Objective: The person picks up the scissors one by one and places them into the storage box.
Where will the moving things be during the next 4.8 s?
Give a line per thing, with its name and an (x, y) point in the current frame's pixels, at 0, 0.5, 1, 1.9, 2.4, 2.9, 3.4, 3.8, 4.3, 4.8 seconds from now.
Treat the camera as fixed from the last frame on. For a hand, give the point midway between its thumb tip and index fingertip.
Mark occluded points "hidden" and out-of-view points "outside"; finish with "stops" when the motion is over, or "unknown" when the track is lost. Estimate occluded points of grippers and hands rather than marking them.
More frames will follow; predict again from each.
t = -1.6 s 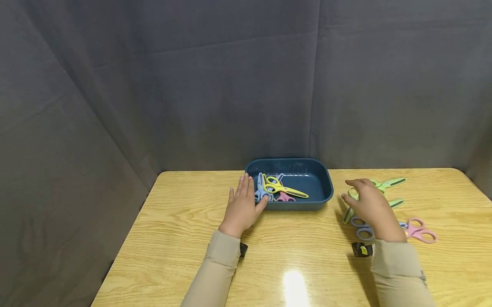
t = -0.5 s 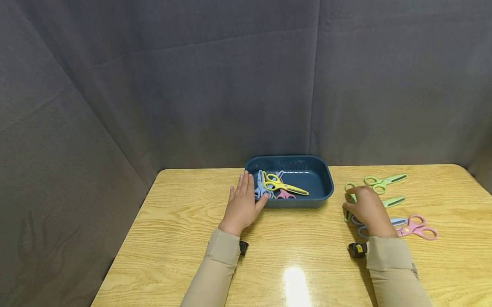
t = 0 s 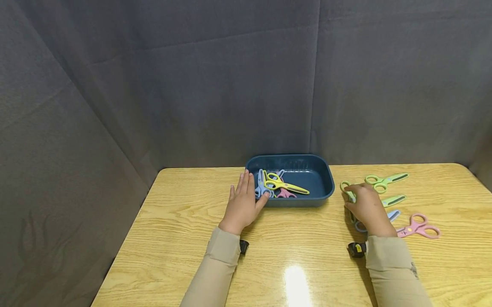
green craft scissors: (351, 196) (351, 196) (352, 198) (351, 198) (350, 198) (352, 194) (353, 188) (353, 182) (348, 177) (335, 172)
right hand: (340, 194) (344, 200) (347, 208) (346, 208) (346, 207) (348, 205) (349, 199) (347, 190) (345, 187) (335, 183)

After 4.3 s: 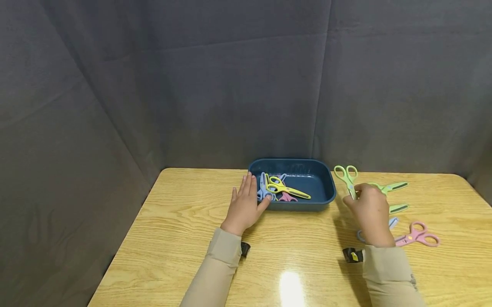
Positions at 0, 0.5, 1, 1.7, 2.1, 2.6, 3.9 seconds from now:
green craft scissors: (350, 182) (337, 176) (318, 174) (304, 175) (302, 179) (301, 182) (303, 183)
right hand: (346, 192) (336, 187) (320, 186) (307, 189) (304, 190) (303, 192) (299, 192)

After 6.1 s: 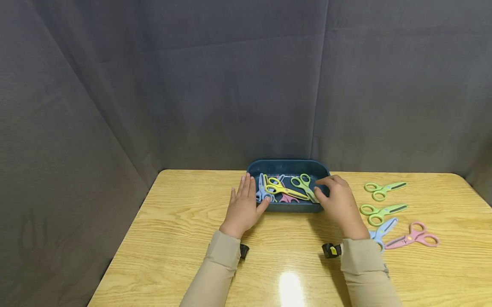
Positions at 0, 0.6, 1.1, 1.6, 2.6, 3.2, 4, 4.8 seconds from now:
green craft scissors: (384, 211) (384, 211) (384, 211) (400, 209) (397, 207) (396, 205) (374, 198) (367, 184)
right hand: (313, 184) (339, 185) (356, 197) (359, 206) (357, 208) (358, 207) (359, 201) (355, 189)

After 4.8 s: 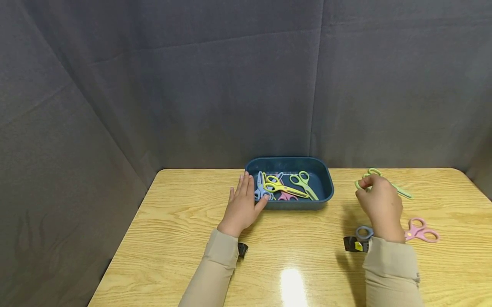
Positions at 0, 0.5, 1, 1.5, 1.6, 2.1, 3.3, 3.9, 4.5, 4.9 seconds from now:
green craft scissors: (364, 182) (356, 174) (343, 167) (323, 169) (321, 170) (314, 176) (311, 186) stops
right hand: (354, 186) (346, 180) (334, 177) (316, 180) (315, 181) (309, 186) (307, 191) (301, 194) stops

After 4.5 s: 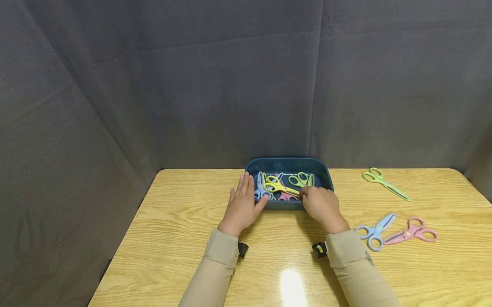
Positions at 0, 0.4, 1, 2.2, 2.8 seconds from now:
right hand: (300, 194) (300, 194) (299, 193) (309, 183) unknown

